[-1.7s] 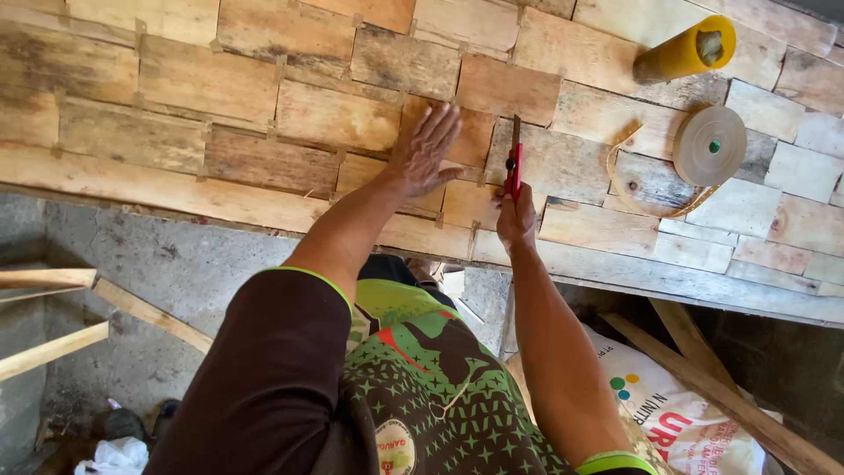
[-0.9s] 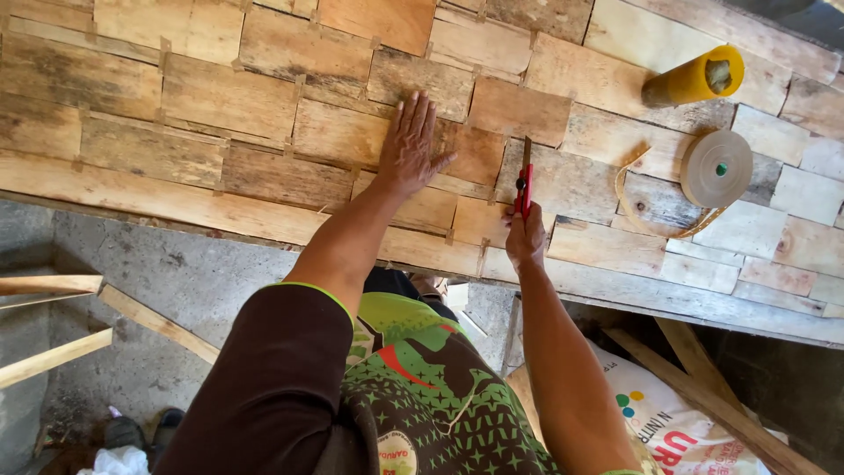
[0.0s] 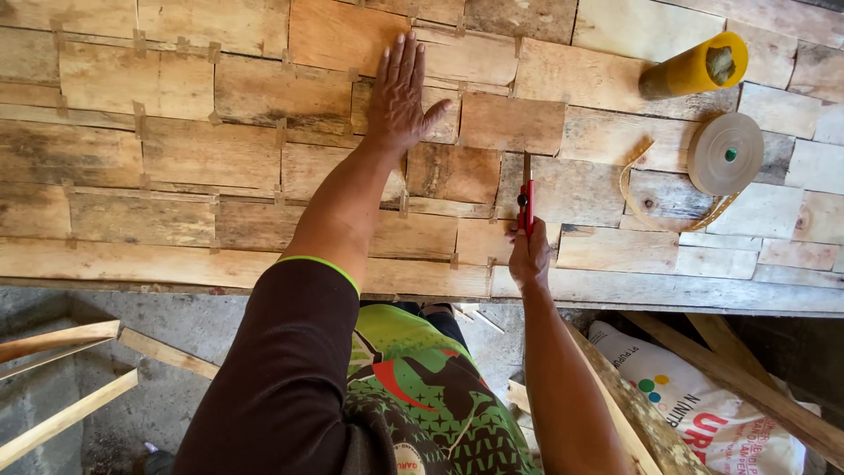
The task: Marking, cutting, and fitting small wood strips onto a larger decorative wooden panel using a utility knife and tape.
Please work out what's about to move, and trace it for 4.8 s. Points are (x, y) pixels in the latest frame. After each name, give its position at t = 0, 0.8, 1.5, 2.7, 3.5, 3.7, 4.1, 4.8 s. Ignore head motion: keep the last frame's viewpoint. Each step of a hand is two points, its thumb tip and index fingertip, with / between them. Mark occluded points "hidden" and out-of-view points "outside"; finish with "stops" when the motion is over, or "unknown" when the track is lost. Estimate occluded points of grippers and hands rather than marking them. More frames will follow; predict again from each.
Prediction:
left hand: (452, 103)/(417, 42) (443, 66)/(417, 20) (451, 86)/(421, 17) (424, 95)/(399, 26) (432, 46)/outside (432, 54)/(402, 4) (435, 44)/outside (450, 56)/outside

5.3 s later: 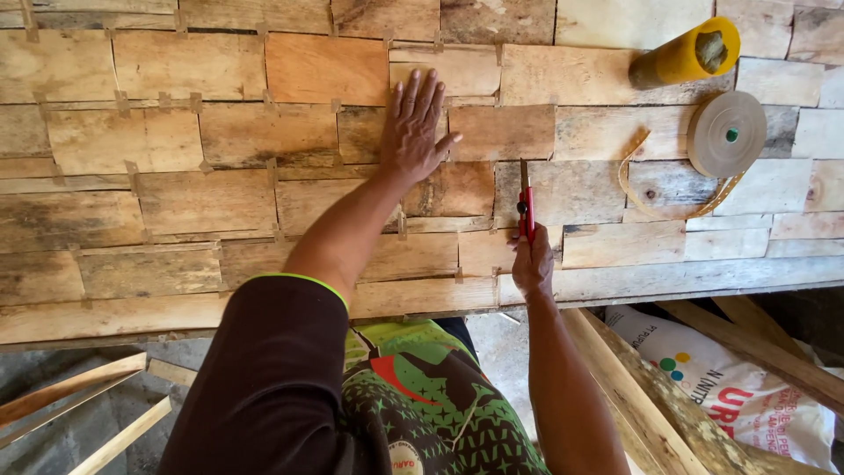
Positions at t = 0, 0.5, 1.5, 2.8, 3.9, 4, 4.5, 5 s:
red utility knife: (526, 206) (529, 201) (532, 201) (531, 201) (536, 198) (542, 193) (556, 199) (438, 123)
left hand: (462, 133)/(440, 79) (460, 177)/(435, 119) (487, 206)/(465, 153) (502, 273)/(504, 227) (443, 210)/(402, 156) (439, 223)/(402, 167) (377, 212)/(331, 164) (428, 267)/(402, 219)
right hand: (526, 235)/(521, 225) (527, 231)/(522, 222) (533, 234)/(529, 222) (531, 233)/(523, 224) (533, 229)/(528, 219) (535, 227)/(531, 215) (522, 218)/(529, 203) (414, 150)/(420, 141)

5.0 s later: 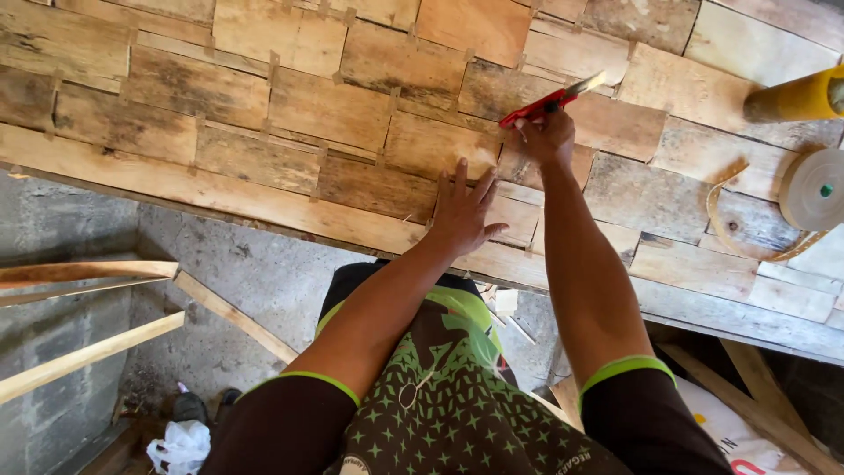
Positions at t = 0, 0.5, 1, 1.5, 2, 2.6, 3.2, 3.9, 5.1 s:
red utility knife: (551, 102) (544, 95) (540, 89) (519, 92) (537, 75) (543, 73) (534, 83) (589, 73) (591, 96)
left hand: (507, 228)/(495, 178) (508, 231)/(489, 181) (507, 237)/(487, 184) (505, 245)/(487, 185) (494, 255)/(493, 185) (489, 252)/(493, 186) (491, 256)/(492, 187) stops
right hand: (520, 122)/(528, 115) (518, 123)/(526, 116) (512, 120)/(520, 108) (507, 129)/(514, 121) (516, 109)/(525, 98) (517, 106)/(525, 97) (514, 122)/(522, 113) (555, 102)/(564, 94) (568, 129)/(576, 121)

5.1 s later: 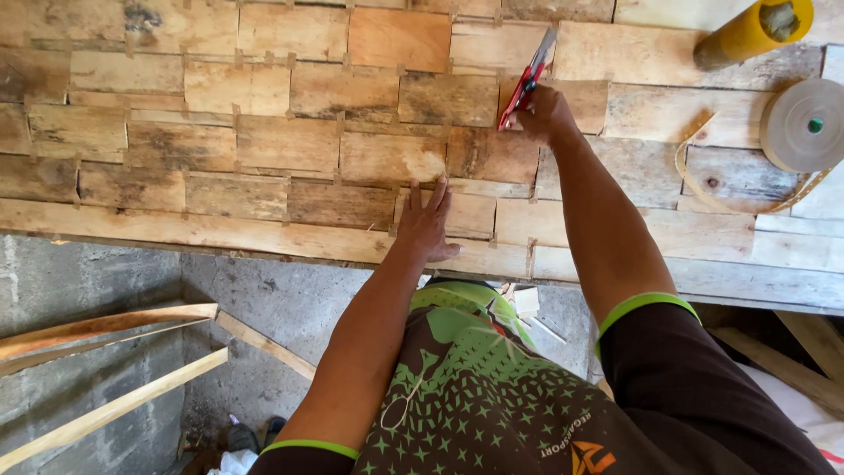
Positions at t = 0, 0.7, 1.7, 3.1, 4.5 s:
red utility knife: (527, 80) (522, 80) (541, 29) (550, 26) outside
right hand: (514, 117)/(520, 107) (508, 119)/(519, 110) (511, 64)/(522, 55) (521, 59)/(529, 52) outside

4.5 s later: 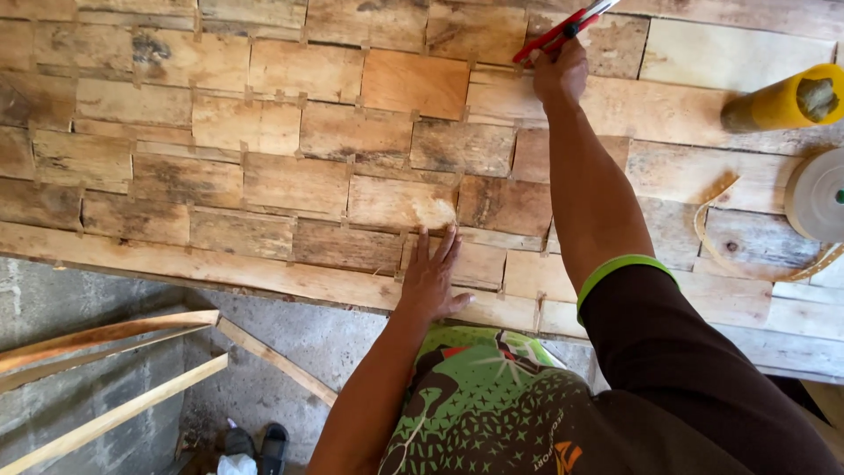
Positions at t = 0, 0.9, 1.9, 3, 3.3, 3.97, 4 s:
red utility knife: (566, 28) (572, 30) outside outside outside (494, 4) (480, 8)
right hand: (535, 52)/(546, 45) (536, 58)/(552, 49) (541, 3)/outside (532, 25)/(547, 16) (596, 3)/outside (475, 34)/(486, 25) (459, 38)/(471, 29)

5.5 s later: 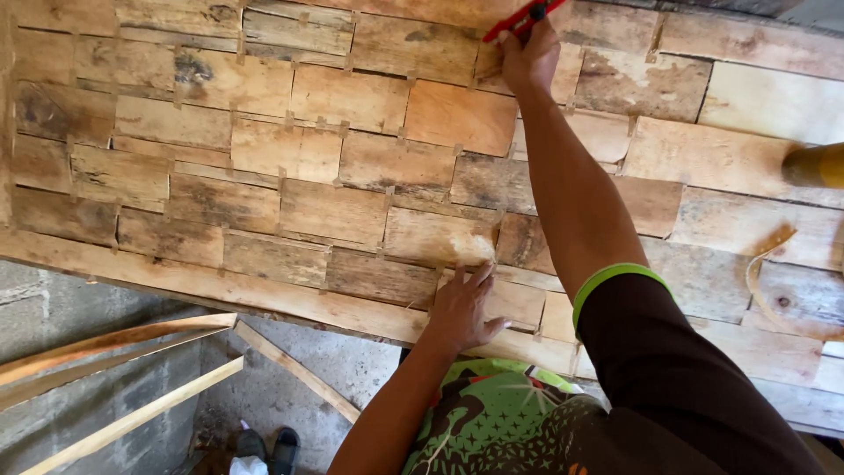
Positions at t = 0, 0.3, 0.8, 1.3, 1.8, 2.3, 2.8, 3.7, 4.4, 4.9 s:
red utility knife: (530, 13) (528, 19) (555, 164) (488, 237) (482, 228) (530, 224) (478, 115) (518, 64) (514, 111) (512, 119)
left hand: (506, 326)/(487, 278) (501, 319)/(487, 275) (441, 206)/(438, 166) (440, 217)/(436, 173) (441, 220)/(435, 175) (448, 214)/(433, 171) (450, 225)/(441, 173) (447, 217)/(439, 160) (390, 117)/(354, 71) (367, 94)/(332, 48)
right hand: (505, 33)/(520, 21) (506, 36)/(515, 24) (544, 179)/(531, 184) (502, 253)/(497, 233) (491, 252)/(493, 216) (521, 234)/(514, 231) (454, 135)/(465, 123) (490, 68)/(503, 61) (490, 117)/(501, 111) (486, 128)/(497, 119)

